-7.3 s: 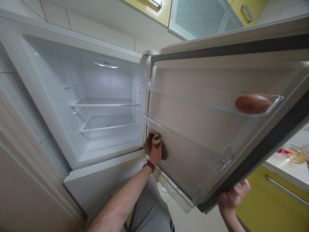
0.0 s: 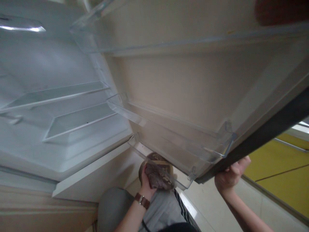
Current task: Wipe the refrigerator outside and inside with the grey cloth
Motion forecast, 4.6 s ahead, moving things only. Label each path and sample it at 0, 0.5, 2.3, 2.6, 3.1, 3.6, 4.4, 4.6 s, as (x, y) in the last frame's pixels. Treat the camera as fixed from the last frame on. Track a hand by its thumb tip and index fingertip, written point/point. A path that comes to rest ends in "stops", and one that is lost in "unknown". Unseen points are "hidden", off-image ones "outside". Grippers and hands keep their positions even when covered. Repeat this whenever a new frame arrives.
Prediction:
grey patterned cloth: (158, 173) (170, 185) (160, 179) (182, 161) (184, 173) (174, 174) (139, 145) (141, 149)
refrigerator door with clear shelves: (183, 89) (176, 87) (175, 84) (174, 83) (172, 83) (175, 85) stops
left hand: (151, 164)/(157, 162) (160, 170)/(167, 169) (145, 170)/(152, 164) (196, 184)/(197, 168) (206, 203)/(200, 188) (184, 203)/(182, 190) (138, 142)/(141, 140) (155, 153)/(156, 150)
right hand: (233, 161)/(234, 155) (233, 160)/(234, 151) (235, 149)/(232, 136) (234, 150)/(233, 138) (234, 149)/(234, 136) stops

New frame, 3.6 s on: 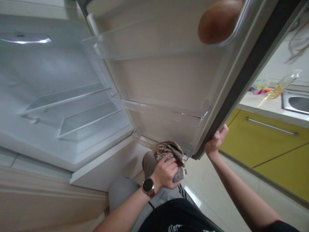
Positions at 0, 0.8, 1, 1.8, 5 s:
grey patterned cloth: (170, 159) (139, 136) (142, 140) (156, 146) (145, 140)
left hand: (179, 180)/(178, 171) (138, 133)/(141, 132) (153, 142)/(154, 140) (171, 155)/(169, 150) (161, 143)/(156, 144)

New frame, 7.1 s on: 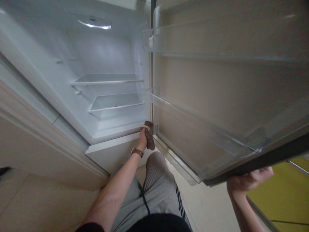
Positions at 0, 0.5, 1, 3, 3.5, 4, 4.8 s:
grey patterned cloth: (149, 135) (146, 151) (166, 163) (151, 132) (182, 169) (177, 158) (173, 147)
refrigerator door with clear shelves: (210, 93) (211, 96) (212, 97) hidden (219, 88) (217, 86) (214, 82)
left hand: (145, 128)/(148, 129) (139, 138)/(142, 140) (158, 151)/(165, 152) (137, 112)/(149, 111) (170, 138)/(179, 139) (164, 140)/(163, 135) (161, 139)/(161, 140)

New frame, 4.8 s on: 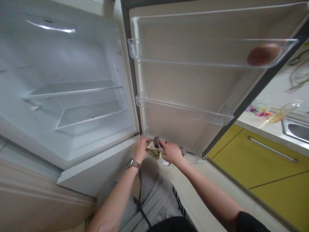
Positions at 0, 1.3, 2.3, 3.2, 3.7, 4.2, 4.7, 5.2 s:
grey patterned cloth: (163, 148) (170, 149) (186, 152) (168, 148) (181, 152) (184, 136) (176, 146) (161, 144)
refrigerator door with clear shelves: (188, 84) (180, 79) (181, 80) (181, 80) (181, 80) (182, 82) stops
right hand: (163, 151)/(160, 145) (169, 154)/(163, 149) (188, 159)/(181, 153) (169, 154)/(164, 151) (190, 158)/(181, 153) (192, 145)/(185, 139) (177, 149)/(173, 146) (163, 145)/(161, 144)

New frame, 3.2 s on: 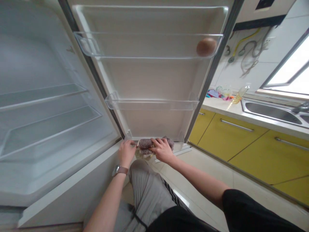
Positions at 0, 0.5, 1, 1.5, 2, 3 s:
grey patterned cloth: (154, 146) (166, 146) (166, 131) (161, 142) (146, 143) (169, 144)
right hand: (155, 151)/(150, 150) (175, 150)/(166, 147) (175, 138)/(168, 134) (162, 144)/(158, 143) (148, 144)/(146, 144) (169, 150)/(163, 150)

